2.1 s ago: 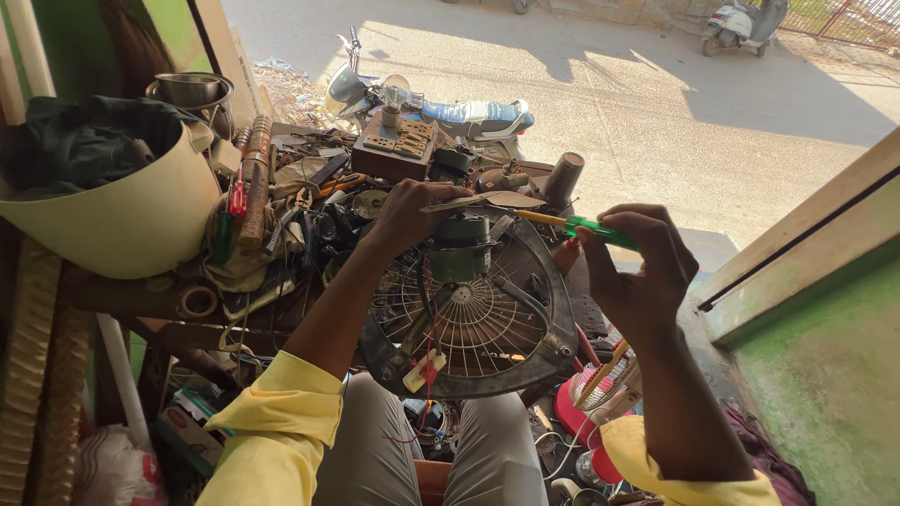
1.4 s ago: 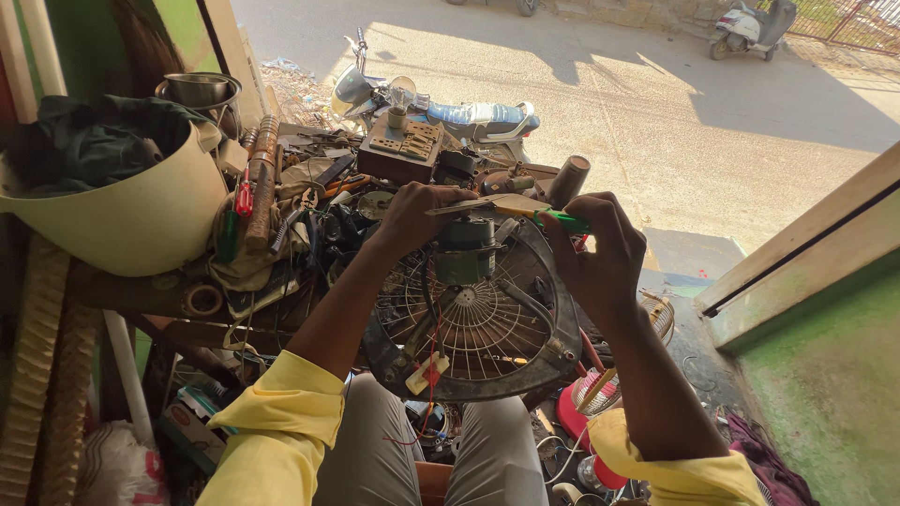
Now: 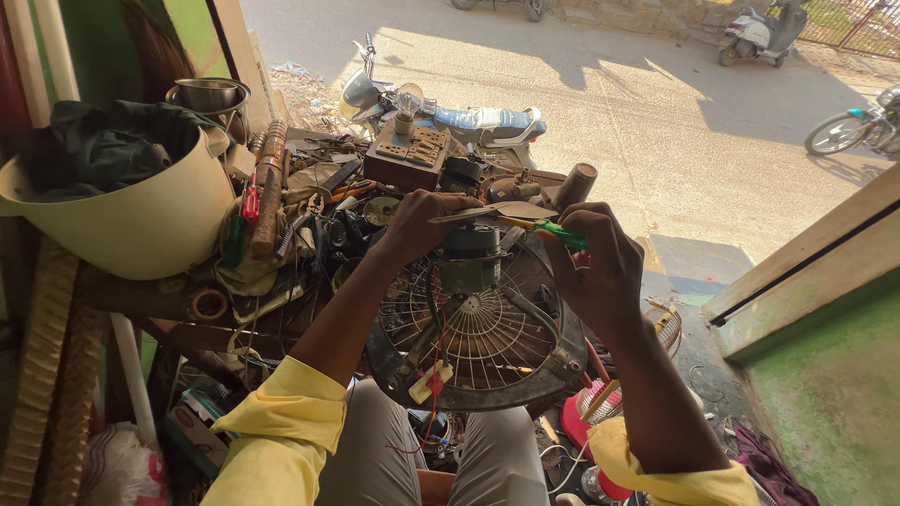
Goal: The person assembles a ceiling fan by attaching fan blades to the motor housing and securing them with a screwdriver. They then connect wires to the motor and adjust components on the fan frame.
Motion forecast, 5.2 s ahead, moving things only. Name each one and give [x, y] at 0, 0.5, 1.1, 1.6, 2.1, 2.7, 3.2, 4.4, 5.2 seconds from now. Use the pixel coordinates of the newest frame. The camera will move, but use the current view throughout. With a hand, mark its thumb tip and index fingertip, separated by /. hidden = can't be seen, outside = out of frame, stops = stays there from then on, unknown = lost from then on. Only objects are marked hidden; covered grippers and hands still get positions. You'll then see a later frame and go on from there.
green-handled screwdriver: [548, 229] [544, 231] [524, 227] [521, 220] [520, 221] [522, 218] [521, 220] [515, 224] [518, 217]
left hand: [473, 219]/[482, 201] [472, 220]/[483, 200] [470, 220]/[480, 198] [469, 213]/[481, 198] [463, 216]/[478, 201] [461, 217]/[479, 200] [468, 220]/[479, 200] [457, 221]/[476, 202] [454, 217]/[476, 202]
right hand: [542, 228]/[565, 220] [538, 234]/[566, 215] [522, 245]/[539, 221] [521, 227]/[526, 204] [527, 230]/[532, 184] [530, 227]/[538, 184] [522, 227]/[541, 180] [523, 227]/[531, 180] [527, 220]/[544, 172]

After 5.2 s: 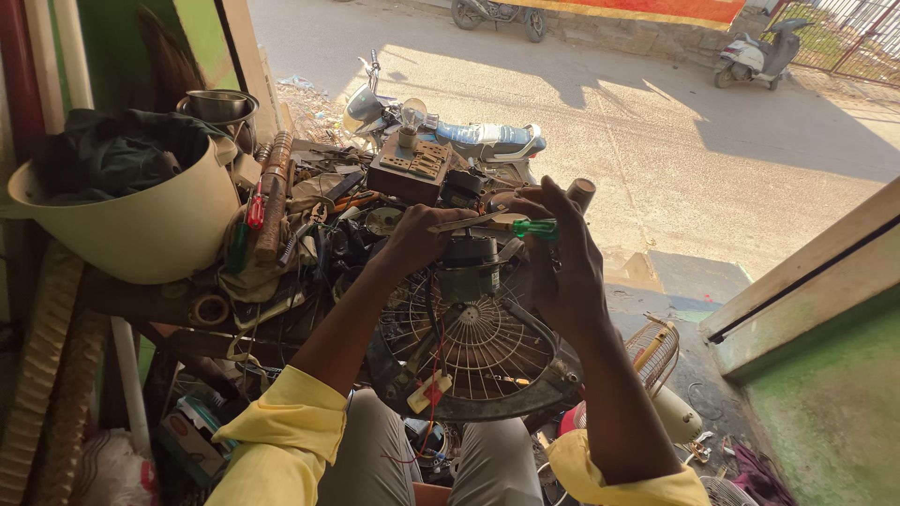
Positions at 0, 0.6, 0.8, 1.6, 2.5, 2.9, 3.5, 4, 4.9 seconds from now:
green-handled screwdriver: [520, 226] [518, 237] [528, 237] [558, 238] [557, 230] [568, 234] [568, 233] [607, 325] [590, 334]
fan motor with blades: [467, 260] [467, 259] [468, 258] [468, 259] [470, 258] [468, 258] [468, 254] [467, 254] [441, 251]
left hand: [456, 226]/[478, 212] [461, 229]/[478, 212] [461, 230]/[478, 211] [456, 225]/[479, 209] [460, 221]/[477, 210] [459, 222]/[479, 212] [465, 224]/[476, 210] [468, 223]/[468, 208] [409, 216]/[409, 203]
right hand: [529, 230]/[546, 184] [515, 238]/[534, 210] [522, 250]/[534, 235] [569, 260]/[551, 227] [571, 260]/[548, 226] [561, 272]/[551, 219] [563, 269]/[565, 237] [602, 327]/[611, 319] [586, 341]/[590, 324]

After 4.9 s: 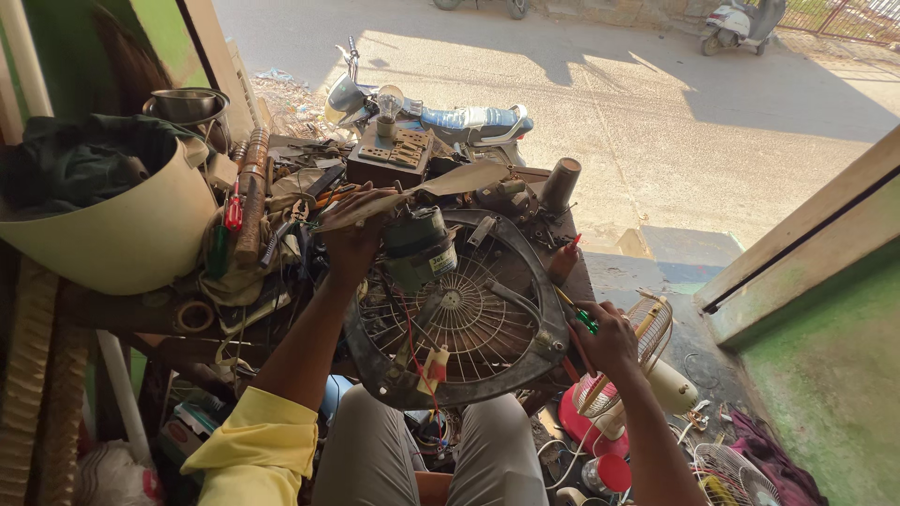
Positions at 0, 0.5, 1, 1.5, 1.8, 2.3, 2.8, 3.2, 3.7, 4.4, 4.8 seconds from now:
fan motor with blades: [418, 240] [262, 250] [122, 304] [309, 287] [311, 288] [364, 270] [357, 283] [354, 308] [390, 270] [388, 265] [403, 247]
left hand: [383, 207]/[382, 194] [291, 241]/[286, 235] [177, 314]/[183, 304] [272, 289]/[290, 283] [296, 297]/[307, 289] [350, 279]/[363, 284] [353, 274]/[366, 280] [358, 297]/[370, 301] [392, 287]/[403, 291] [390, 273]/[397, 287] [406, 257]/[412, 265]
right hand: [574, 322]/[578, 305] [568, 317]/[577, 301] [462, 366]/[463, 344] [474, 354]/[478, 330] [484, 351]/[489, 330] [475, 357]/[478, 339] [470, 363]/[473, 350] [473, 366]/[474, 352] [476, 363]/[477, 354] [494, 344]/[500, 325] [487, 352]/[489, 334]

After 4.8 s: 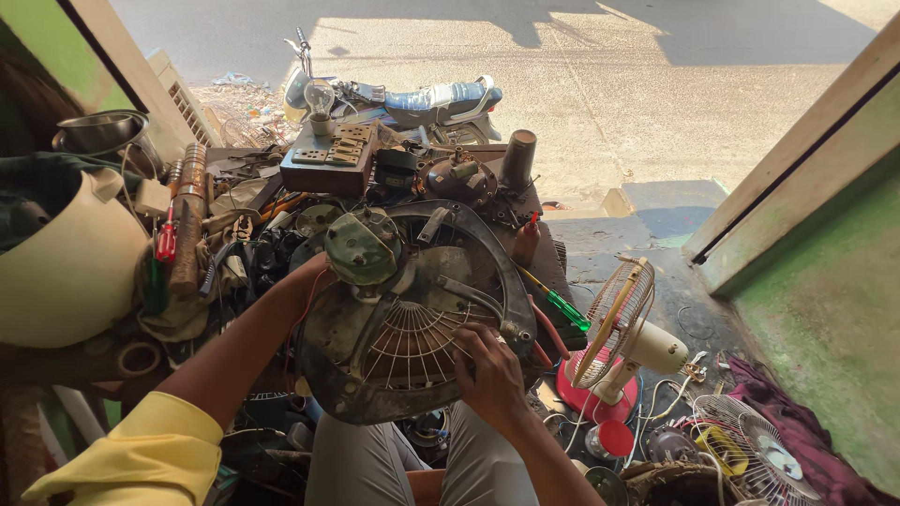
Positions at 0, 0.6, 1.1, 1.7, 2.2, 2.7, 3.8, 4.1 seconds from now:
fan motor with blades: [364, 250] [379, 258] [383, 261] [382, 252] [413, 247] [405, 256] [387, 268] [387, 268]
dark fan frame with wire grille: [415, 309] [414, 308] [406, 311] [386, 314] stops
left hand: [367, 260]/[378, 267] [376, 259]/[387, 265] [379, 266]/[389, 265] [379, 267]/[393, 270] [376, 270]/[387, 267] [366, 266]/[381, 266] [384, 340]/[372, 318] [376, 332]/[362, 312]
right hand: [458, 352]/[457, 333] [451, 357]/[451, 350] [449, 358]/[449, 346] [371, 286]/[385, 206] [388, 263]/[439, 210] [385, 276]/[435, 224] [402, 450]/outside outside

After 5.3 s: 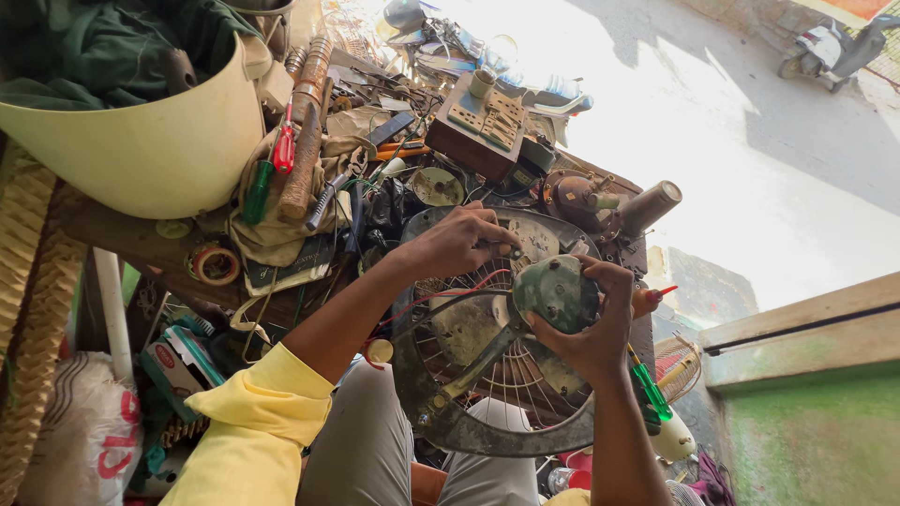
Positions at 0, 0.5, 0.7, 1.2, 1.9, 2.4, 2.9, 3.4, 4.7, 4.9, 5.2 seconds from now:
fan motor with blades: [554, 294] [557, 300] [555, 298] [561, 313] stops
dark fan frame with wire grille: [503, 332] [512, 337] [511, 335] [516, 333] [538, 355] [521, 350] stops
left hand: [508, 255]/[519, 249] [505, 280]/[522, 262] [505, 283]/[521, 261] [501, 279]/[515, 255] [492, 380]/[492, 362] [456, 351]/[458, 345] [377, 306]/[384, 269] [382, 292]/[369, 243] [350, 249]/[367, 221] [373, 256]/[394, 216] [376, 268]/[407, 228]
right hand: [530, 314]/[589, 269] [533, 320]/[591, 269] [530, 322]/[586, 265] [563, 355]/[608, 301] [565, 352]/[580, 330] [568, 352]/[583, 331] [572, 352]/[588, 333] stops

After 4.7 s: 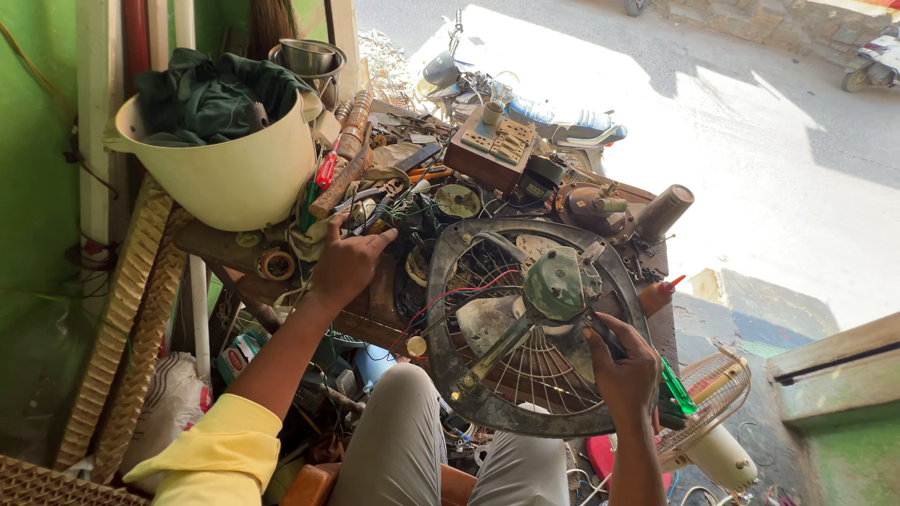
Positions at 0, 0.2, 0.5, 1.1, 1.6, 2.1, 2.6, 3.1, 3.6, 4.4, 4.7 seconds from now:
left hand: [384, 250]/[397, 225] [403, 257]/[419, 221] [406, 267]/[431, 230] [365, 234]/[380, 213] [366, 237]/[380, 235] [371, 222]/[376, 229] [367, 215]/[377, 225] [380, 229]/[379, 218] [449, 377]/[443, 364] [529, 413]/[518, 416] [538, 415]/[529, 402]
right hand: [588, 332]/[602, 313] [587, 332]/[602, 315] [589, 332]/[604, 315] [590, 333]/[604, 317] [588, 334]/[602, 316] [586, 332]/[600, 313] [596, 365]/[627, 336] [578, 384]/[599, 362] [522, 422]/[530, 401] [532, 432]/[560, 412] [536, 424]/[571, 402]

